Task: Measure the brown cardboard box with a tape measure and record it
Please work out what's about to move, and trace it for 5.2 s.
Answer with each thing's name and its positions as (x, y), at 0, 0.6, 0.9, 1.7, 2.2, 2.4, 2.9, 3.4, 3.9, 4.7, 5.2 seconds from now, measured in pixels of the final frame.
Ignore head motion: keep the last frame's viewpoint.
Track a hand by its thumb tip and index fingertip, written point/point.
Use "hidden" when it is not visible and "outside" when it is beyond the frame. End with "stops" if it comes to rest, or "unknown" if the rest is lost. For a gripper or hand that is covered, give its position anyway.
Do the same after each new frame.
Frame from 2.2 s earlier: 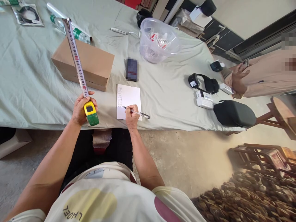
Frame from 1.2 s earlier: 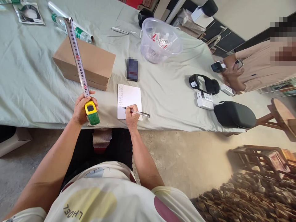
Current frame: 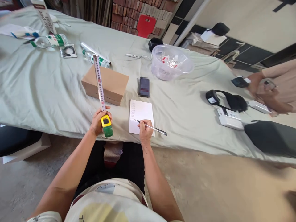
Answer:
yellow and green tape measure: (106, 125) (106, 127) (106, 127) (107, 128) (100, 152) (102, 161) (103, 166) (109, 162) (114, 157) (105, 164) (107, 163)
black and clear pen: (151, 127) (151, 131) (145, 125) (122, 101) (131, 108) (135, 111) (126, 109) (126, 109) (124, 95) (126, 102) (129, 97)
brown cardboard box: (105, 84) (105, 84) (105, 84) (105, 84) (101, 93) (99, 97) (99, 99) (98, 100) (99, 93) (95, 96) (95, 96)
left hand: (107, 111)/(109, 108) (106, 111)/(108, 109) (105, 112)/(108, 110) (104, 114)/(107, 112) (103, 132)/(106, 130) (104, 138)/(107, 136) (105, 149)/(107, 148) (107, 150)/(110, 149) (112, 142)/(114, 143) (103, 147)/(107, 148) (107, 142)/(109, 145)
right hand: (141, 121)/(141, 123) (145, 121)/(144, 118) (141, 116)/(141, 112) (114, 98)/(120, 93) unknown

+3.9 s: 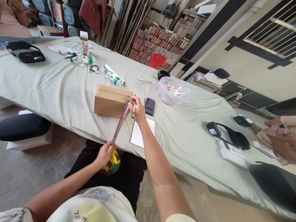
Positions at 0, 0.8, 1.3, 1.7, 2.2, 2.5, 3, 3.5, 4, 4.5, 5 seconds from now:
yellow and green tape measure: (113, 161) (105, 164) (108, 162) (105, 156) (109, 148) (105, 150) (90, 157) (96, 165) (103, 158) (112, 151) (113, 149)
black and clear pen: (134, 107) (135, 113) (138, 109) (139, 105) (140, 103) (139, 106) (139, 107) (140, 101) (140, 96) stops
brown cardboard box: (114, 102) (109, 103) (109, 102) (111, 102) (113, 99) (112, 101) (113, 105) (114, 104) (117, 100) (118, 97) (119, 97)
left hand: (114, 146)/(116, 148) (107, 148)/(109, 150) (111, 144)/(113, 147) (110, 138)/(111, 141) (114, 134)/(114, 136) (110, 135)/(110, 137) (99, 140)/(99, 143) (104, 148)/(105, 152) (110, 141)/(110, 145) (115, 135)/(115, 137) (116, 134)/(117, 136)
right hand: (128, 104)/(130, 99) (127, 107)/(129, 103) (129, 104)/(131, 101) (131, 100)/(132, 98) (133, 97)/(134, 96) (133, 99)/(133, 98) (133, 102)/(133, 102) (134, 99)/(133, 100) (135, 95)/(134, 96) (136, 94)/(135, 95) (137, 92)/(136, 95)

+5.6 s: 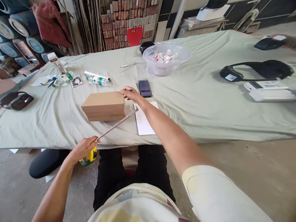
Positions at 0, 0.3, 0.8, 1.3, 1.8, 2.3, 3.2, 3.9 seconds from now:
yellow and green tape measure: (92, 148) (76, 145) (74, 141) (76, 135) (79, 132) (80, 130) (83, 132) (107, 143)
black and clear pen: (128, 90) (128, 94) (133, 95) (137, 97) (133, 105) (135, 106) (140, 109) (164, 124)
brown cardboard box: (104, 106) (105, 108) (108, 104) (111, 102) stops
right hand: (119, 91)/(123, 93) (119, 95)/(122, 96) (124, 95)/(126, 95) (128, 94)/(130, 92) (125, 106)/(126, 98) (127, 106)/(127, 101) (131, 109)/(131, 102) (153, 120)/(150, 116)

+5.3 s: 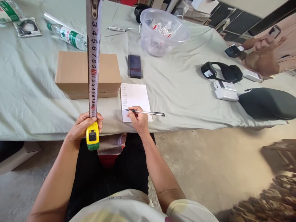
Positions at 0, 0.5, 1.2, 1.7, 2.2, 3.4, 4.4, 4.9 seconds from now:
yellow and green tape measure: (92, 136) (93, 136) (93, 136) (93, 136) (93, 135) (93, 136) (102, 143) (112, 148)
black and clear pen: (145, 112) (144, 113) (145, 113) (146, 112) (149, 113) (152, 112) (131, 132) (137, 132)
left hand: (97, 119)/(102, 119) (97, 119)/(102, 119) (98, 118)/(102, 119) (98, 119)/(102, 119) (98, 119)/(102, 120) (98, 119)/(102, 119) (108, 127)/(112, 130) (114, 130)/(117, 132)
right hand: (129, 112)/(128, 110) (129, 112)/(127, 111) (130, 112)/(129, 111) (131, 111)/(130, 110) (133, 112)/(132, 111) (136, 110)/(134, 110) (118, 120)/(116, 118) (122, 116)/(120, 121)

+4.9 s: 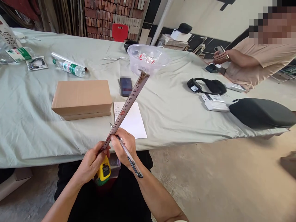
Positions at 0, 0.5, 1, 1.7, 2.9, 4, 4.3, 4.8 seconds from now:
yellow and green tape measure: (104, 171) (77, 166) (49, 148) (37, 149) (52, 168) (91, 191) (94, 196) (93, 191)
black and clear pen: (127, 152) (117, 144) (115, 120) (115, 115) (114, 113) (114, 108) stops
brown cardboard box: (82, 99) (82, 99) (82, 99) (76, 101) (78, 109) (78, 100) (80, 102) (81, 103)
left hand: (106, 150)/(109, 152) (80, 146)/(83, 147) (49, 127)/(48, 129) (36, 124)/(35, 124) (48, 141)/(48, 142) (87, 156)/(89, 155) (90, 162)/(93, 159) (89, 163)/(93, 161)
right hand: (112, 136)/(110, 141) (98, 133)/(95, 135) (108, 113)/(114, 108) (107, 105)/(113, 97) (103, 104)/(113, 98) (103, 98)/(108, 89) stops

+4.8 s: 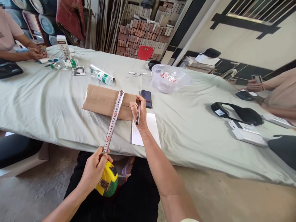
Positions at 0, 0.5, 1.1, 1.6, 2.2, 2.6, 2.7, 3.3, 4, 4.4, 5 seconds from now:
yellow and green tape measure: (107, 179) (108, 177) (105, 175) (102, 172) (73, 165) (66, 159) (57, 151) (43, 103) (54, 96) (58, 92) (54, 115)
black and clear pen: (138, 112) (139, 111) (138, 112) (139, 110) (140, 105) (140, 104) (141, 105) (146, 105) (145, 103) (145, 104) (141, 112)
left hand: (108, 154)/(110, 154) (107, 153)/(110, 153) (105, 151)/(108, 152) (103, 149)/(106, 150) (81, 148)/(81, 152) (77, 137)/(77, 143) (73, 126)/(74, 132) (73, 99)/(77, 102) (78, 97)/(80, 102) (81, 93)/(79, 101) (74, 101)/(81, 101)
right hand: (131, 103)/(135, 97) (132, 102)/(135, 97) (131, 102)/(135, 96) (133, 101)/(135, 96) (134, 97)/(133, 97) (134, 96)/(132, 97) (134, 96)/(132, 97) (137, 96)/(133, 97) (134, 103)/(135, 96) (134, 104)/(135, 97) (134, 114)/(135, 95)

